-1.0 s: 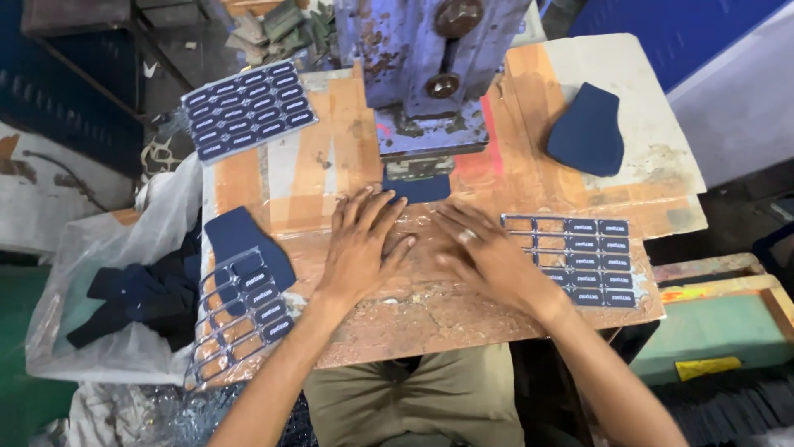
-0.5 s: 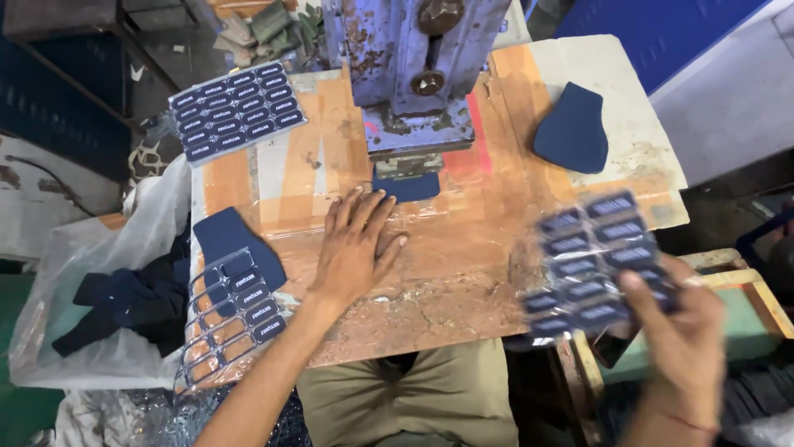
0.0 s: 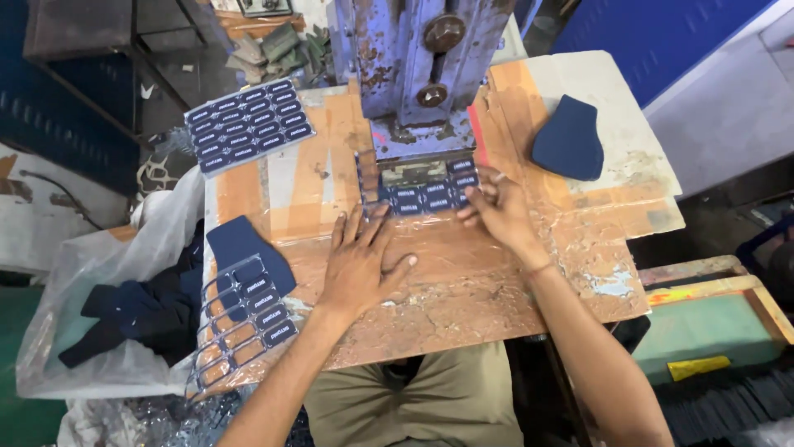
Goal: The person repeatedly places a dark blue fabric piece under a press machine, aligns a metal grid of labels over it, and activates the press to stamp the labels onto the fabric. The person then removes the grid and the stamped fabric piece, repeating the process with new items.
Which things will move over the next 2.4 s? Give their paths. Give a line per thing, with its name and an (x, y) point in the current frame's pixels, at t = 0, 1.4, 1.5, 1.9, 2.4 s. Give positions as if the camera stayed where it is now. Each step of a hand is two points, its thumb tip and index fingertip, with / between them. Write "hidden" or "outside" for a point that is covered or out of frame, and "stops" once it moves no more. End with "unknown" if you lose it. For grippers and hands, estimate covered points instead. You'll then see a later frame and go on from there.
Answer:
mostly empty grid of navy labels: (243, 320) (243, 320) (243, 320) (243, 320) (212, 340)
dark blue fabric piece: (249, 253) (249, 253) (249, 253) (249, 253) (173, 286)
left hand: (413, 259)/(389, 213) (415, 256)/(394, 211) (415, 258)/(396, 212) (414, 257)/(395, 211) (208, 318)/(176, 312)
right hand: (468, 189)/(467, 173) (475, 185)/(470, 170) (474, 183)/(469, 166) (475, 182)/(473, 166) (514, 275)/(512, 262)

